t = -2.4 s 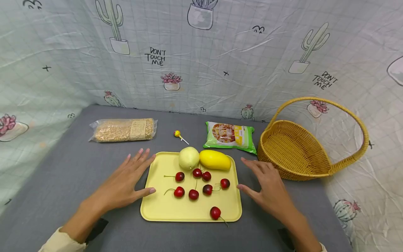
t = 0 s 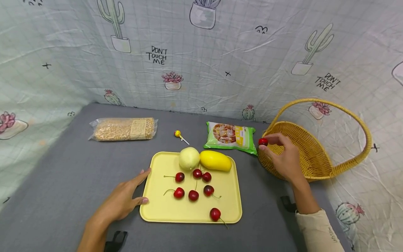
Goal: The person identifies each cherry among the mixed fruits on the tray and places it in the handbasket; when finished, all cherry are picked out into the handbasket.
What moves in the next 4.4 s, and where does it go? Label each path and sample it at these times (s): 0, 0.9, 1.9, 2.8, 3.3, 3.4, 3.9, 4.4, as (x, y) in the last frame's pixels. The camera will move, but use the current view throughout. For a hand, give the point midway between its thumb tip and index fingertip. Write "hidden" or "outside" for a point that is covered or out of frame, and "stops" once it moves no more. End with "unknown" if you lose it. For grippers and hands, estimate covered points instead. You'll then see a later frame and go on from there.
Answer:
dark red cherry: (263, 142) (279, 131) (274, 145) stops
right hand: (262, 143) (278, 131) (272, 146) (276, 132) (261, 138) (256, 141) (227, 171) (210, 191)

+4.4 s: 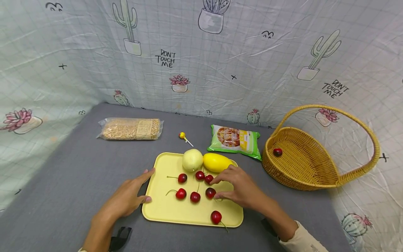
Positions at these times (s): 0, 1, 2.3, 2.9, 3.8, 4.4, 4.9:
dark red cherry: (210, 193) (212, 192) (247, 151) (274, 136) (289, 130) (287, 139) (284, 145)
right hand: (211, 192) (207, 195) (246, 153) (274, 136) (288, 128) (286, 138) (284, 144)

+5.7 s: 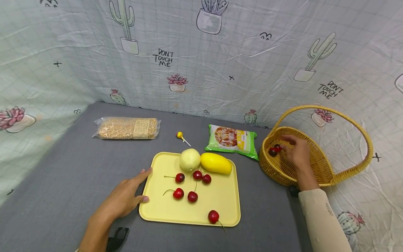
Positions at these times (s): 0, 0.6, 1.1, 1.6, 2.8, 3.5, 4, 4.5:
red cherry: (213, 216) (213, 216) (213, 216) (213, 216) (213, 217) (214, 200) (222, 184) (235, 170)
right hand: (282, 140) (286, 128) (258, 146) (227, 184) (209, 223) (210, 204) (219, 187) (233, 172)

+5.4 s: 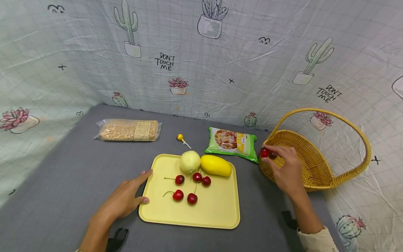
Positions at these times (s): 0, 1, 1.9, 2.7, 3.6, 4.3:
red cherry: (264, 153) (285, 145) (285, 151) (282, 154) stops
right hand: (263, 153) (283, 145) (285, 152) (282, 152) (275, 141) (237, 160)

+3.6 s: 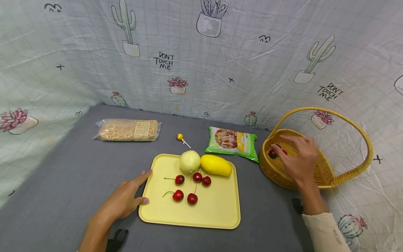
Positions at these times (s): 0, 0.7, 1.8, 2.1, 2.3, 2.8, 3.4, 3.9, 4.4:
red cherry: (192, 199) (192, 199) (192, 199) (192, 200) (195, 204) (199, 201) (210, 184) (229, 168) (250, 158)
right hand: (276, 141) (237, 160) (193, 204) (190, 207) (191, 210) (196, 205) (206, 188) (225, 172) (246, 159)

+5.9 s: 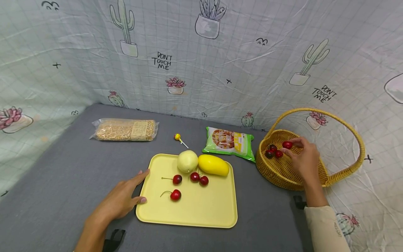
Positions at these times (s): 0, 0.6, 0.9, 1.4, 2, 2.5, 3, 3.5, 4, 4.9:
red cherry: (287, 145) (289, 148) (289, 151) (288, 155) stops
right hand: (286, 146) (289, 147) (287, 150) (287, 155) (286, 155) (289, 140) (272, 141) (239, 155) (213, 178) (202, 191)

